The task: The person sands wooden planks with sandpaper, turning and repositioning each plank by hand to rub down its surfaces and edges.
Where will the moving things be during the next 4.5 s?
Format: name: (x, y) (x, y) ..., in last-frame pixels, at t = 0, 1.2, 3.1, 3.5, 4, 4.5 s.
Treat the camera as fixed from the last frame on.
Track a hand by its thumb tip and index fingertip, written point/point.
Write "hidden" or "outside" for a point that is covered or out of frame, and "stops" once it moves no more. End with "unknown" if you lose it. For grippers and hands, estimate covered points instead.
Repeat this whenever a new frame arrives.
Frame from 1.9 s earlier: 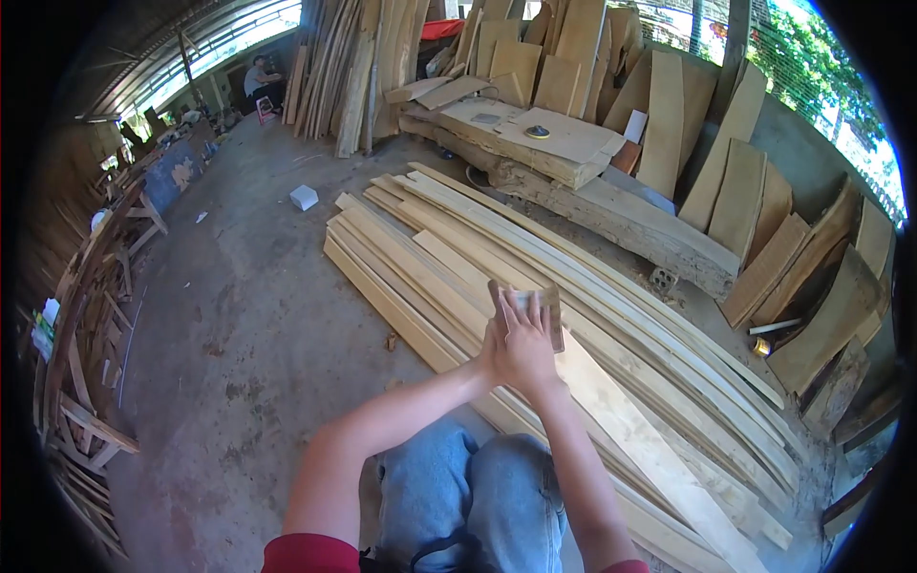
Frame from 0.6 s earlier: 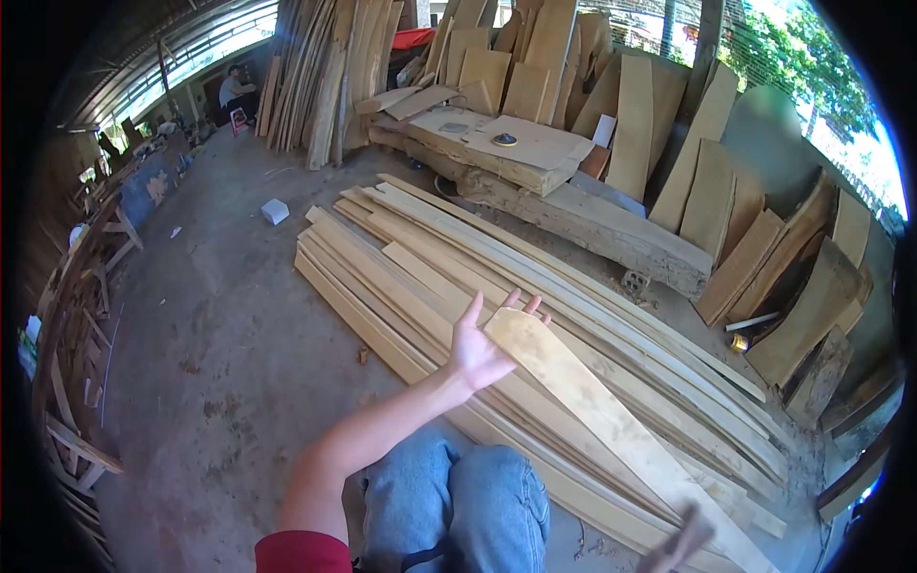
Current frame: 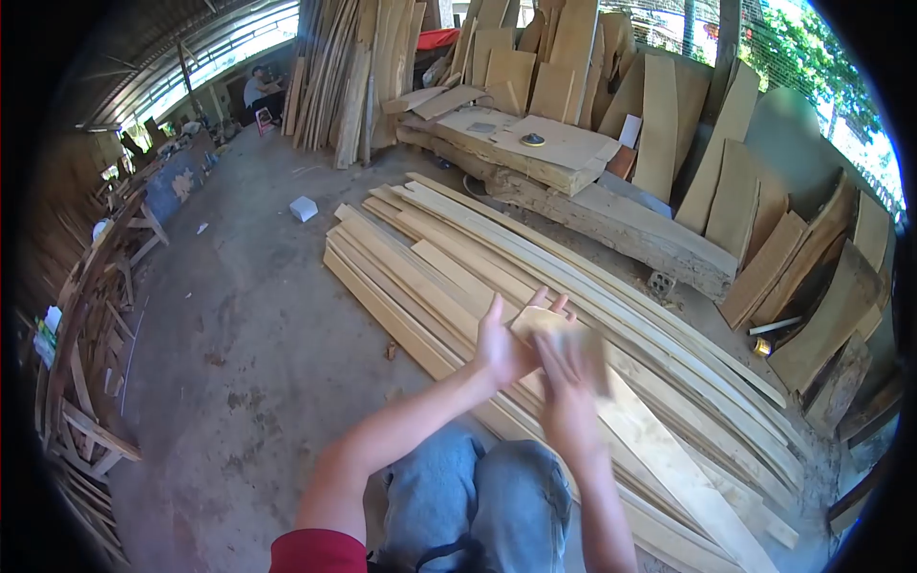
long pale wooden plank: (645, 437) (640, 431) (655, 431) (623, 439) (611, 386) (586, 386)
folded sandpaper sheet: (576, 358) (718, 541) outside (738, 545) (710, 490) (706, 547)
left hand: (498, 293)/(549, 289) (503, 300)/(547, 298) (548, 329)/(550, 280) (511, 345)/(524, 267) (478, 314)/(483, 280) (510, 318)/(521, 315)
right hand: (561, 386)/(551, 341) (714, 515)/(731, 498) outside (748, 564)/(745, 546) (730, 510)/(727, 493) (707, 535)/(721, 521)

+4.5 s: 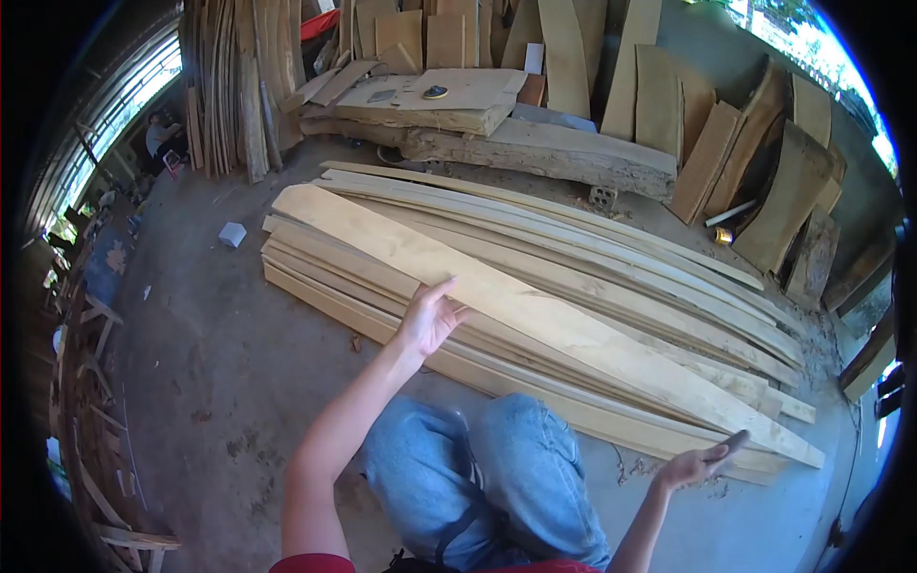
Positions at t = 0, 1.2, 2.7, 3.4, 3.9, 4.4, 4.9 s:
long pale wooden plank: (552, 322) (572, 339) (567, 332) (584, 341) (604, 363) (522, 318) (539, 325)
folded sandpaper sheet: (728, 450) (528, 292) (753, 421) (732, 521) (736, 423) (686, 418) (539, 304)
left hand: (452, 276)/(464, 270) (432, 260)/(456, 253) (442, 262)/(460, 255) (435, 260)/(449, 250) (387, 268)/(385, 227) (464, 288)/(444, 234) (465, 298)/(432, 234)
right hand: (724, 438)/(734, 420) (518, 321)/(499, 275) (739, 435)/(760, 394) (734, 504)/(736, 498) (757, 437)/(750, 421) (719, 418)/(707, 400) (515, 338)/(508, 280)

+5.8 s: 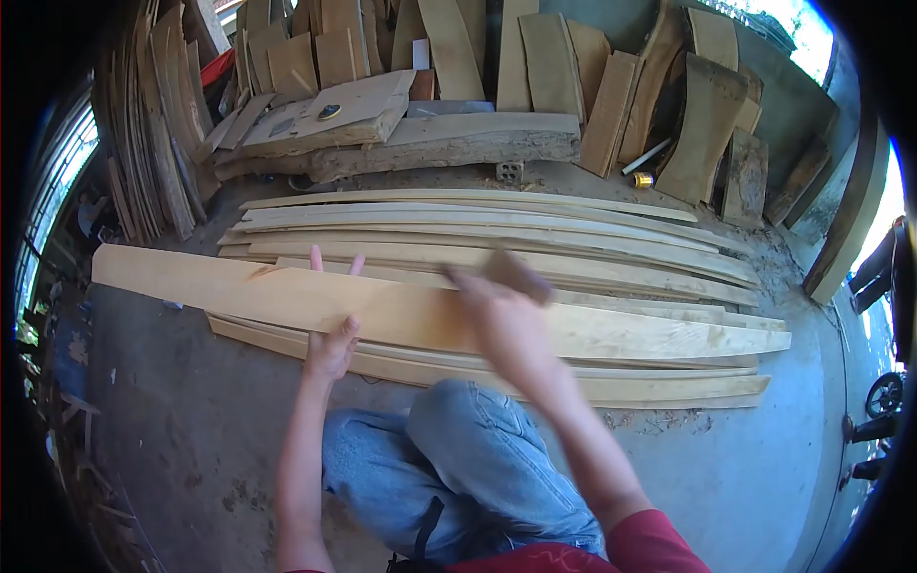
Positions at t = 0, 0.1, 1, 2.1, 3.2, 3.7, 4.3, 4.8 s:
long pale wooden plank: (423, 315) (423, 317) (435, 302) (464, 297) (450, 317) (468, 328) (481, 316) (487, 302)
folded sandpaper sheet: (502, 279) (641, 304) (641, 342) (672, 358) (672, 383) (639, 336) (657, 329) (641, 316)
left hand: (346, 317)/(313, 267) (350, 314)/(319, 265) (336, 296)/(357, 275) (356, 266)/(381, 268) (374, 316)/(352, 258) (362, 329)/(342, 271) (359, 304)/(355, 271) (398, 290)/(395, 272)
right hand: (496, 309)/(467, 272) (636, 315)/(614, 296) (623, 352)/(618, 317) (707, 357)/(685, 347) (661, 378)/(671, 359) (624, 359)/(616, 329) (636, 345)/(639, 326) (623, 332)/(624, 309)

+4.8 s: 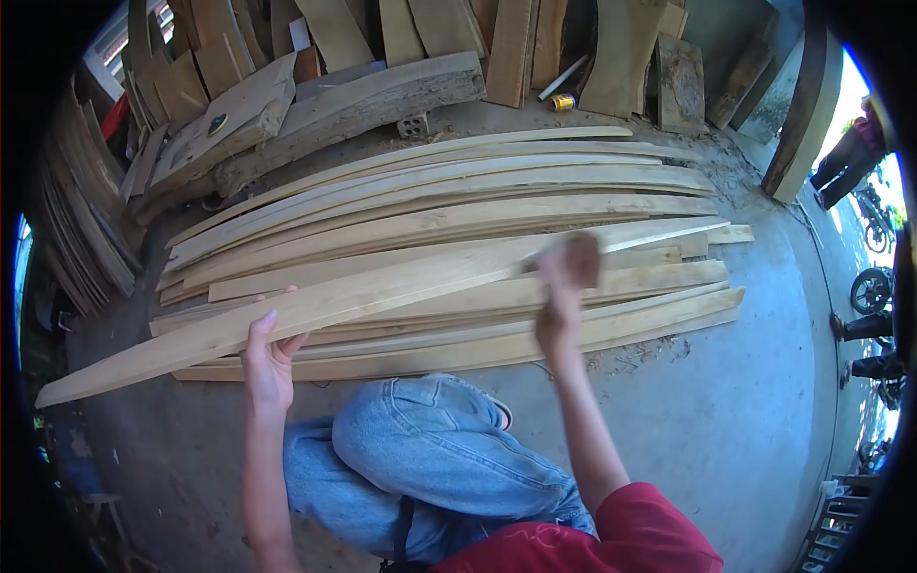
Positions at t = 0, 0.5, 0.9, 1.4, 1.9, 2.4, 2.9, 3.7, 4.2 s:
long pale wooden plank: (372, 292) (367, 298) (355, 318) (354, 330) (368, 328) (343, 333) (253, 373) (275, 378) (287, 379)
folded sandpaper sheet: (569, 261) (537, 256) (647, 261) (377, 312) (680, 326) (564, 278) (451, 312) (595, 252) (408, 292)
left hand: (268, 313)/(267, 290) (271, 325)/(262, 289) (281, 357)/(256, 302) (285, 379)/(250, 322) (280, 377)/(245, 327) (184, 381)/(166, 333) (140, 422)/(128, 371) (159, 437)/(146, 394) (153, 439)/(127, 389)
right hand: (552, 283)/(545, 258) (534, 285)/(511, 245) (643, 270)/(630, 241) (374, 359)/(325, 321) (671, 320)/(677, 313) (608, 270)/(584, 259) (511, 291)/(481, 279) (586, 266)/(579, 250) (432, 342)/(381, 309)

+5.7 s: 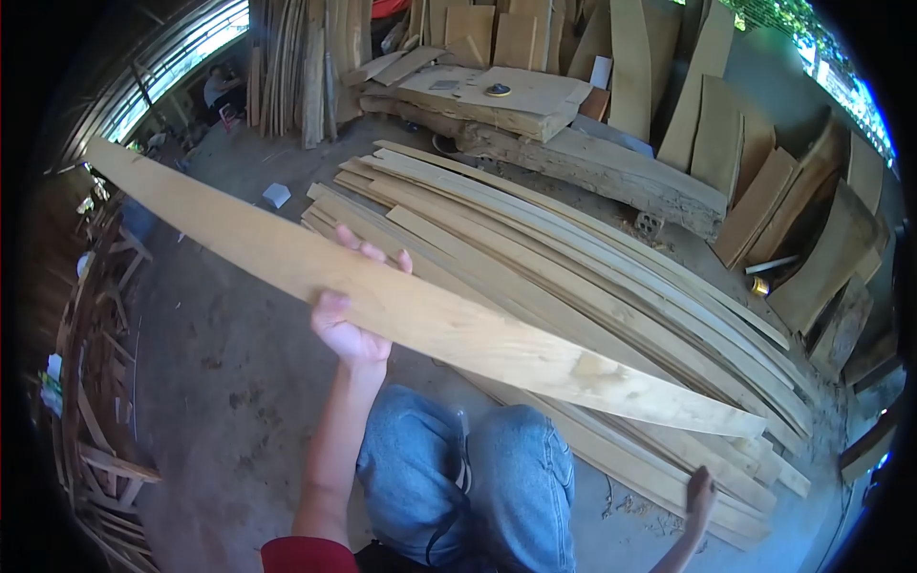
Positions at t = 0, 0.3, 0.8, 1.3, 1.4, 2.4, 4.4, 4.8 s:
long pale wooden plank: (401, 308) (399, 300) (411, 312) (453, 313) (489, 329) (518, 373) (524, 377) (528, 367)
folded sandpaper sheet: (701, 487) (650, 435) (646, 423) (671, 454) (675, 458) (749, 459) (663, 403) (742, 516)
left hand: (342, 304)/(339, 228) (345, 288)/(356, 233) (336, 285)/(348, 243) (272, 259)/(323, 209) (289, 273)/(347, 192) (364, 295)/(371, 254) (351, 252)/(363, 223) (360, 252)/(379, 223)
right hand: (712, 474)/(704, 465) (690, 445)/(665, 422) (675, 412)/(667, 402) (705, 442)/(700, 426) (709, 447)/(702, 435) (742, 460)/(744, 450) (659, 445)/(654, 403) (742, 499)/(742, 493)

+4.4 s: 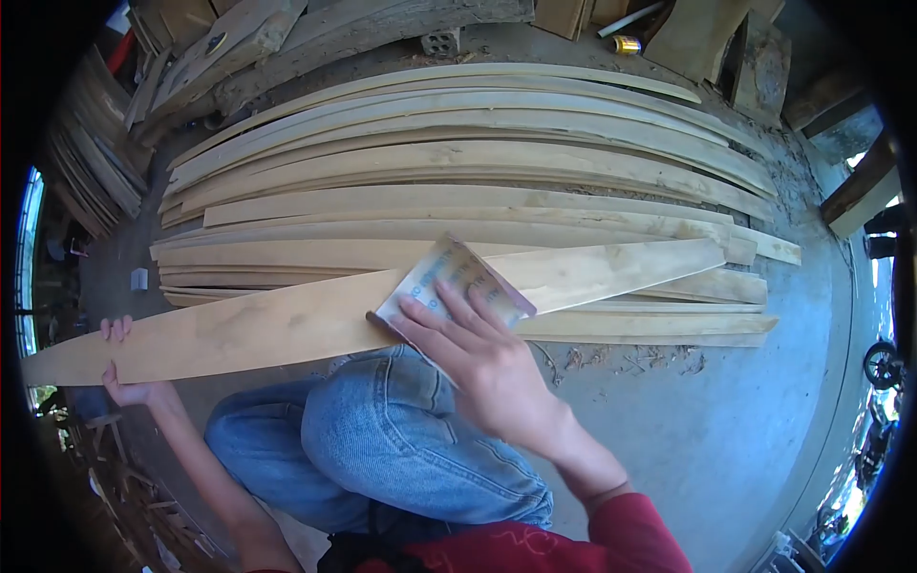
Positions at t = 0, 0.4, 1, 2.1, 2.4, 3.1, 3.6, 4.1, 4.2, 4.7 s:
long pale wooden plank: (337, 315) (308, 321) (175, 271) (169, 334) (223, 282) (210, 307) (260, 260) (283, 302) (305, 291) (356, 292)
folded sandpaper sheet: (453, 298) (732, 314) (304, 274) (667, 269) (688, 240) (234, 297) (421, 279) (545, 259) (532, 259) (134, 297)
left hand: (113, 372)/(108, 337) (112, 371)/(111, 329) (182, 264)/(210, 227) (57, 399)/(43, 326) (75, 341)/(74, 297) (161, 314)/(199, 223) (311, 345)/(346, 222) (119, 314)/(123, 267) (147, 292)/(150, 265) (165, 303)/(171, 266)
right hand: (487, 356)/(426, 313) (723, 295)/(721, 286) (321, 304)/(263, 246) (649, 287)/(657, 258) (669, 250)/(667, 244) (281, 361)/(235, 316) (425, 314)/(315, 260) (529, 289)/(503, 247) (519, 307)/(493, 256) (137, 321)/(127, 286)

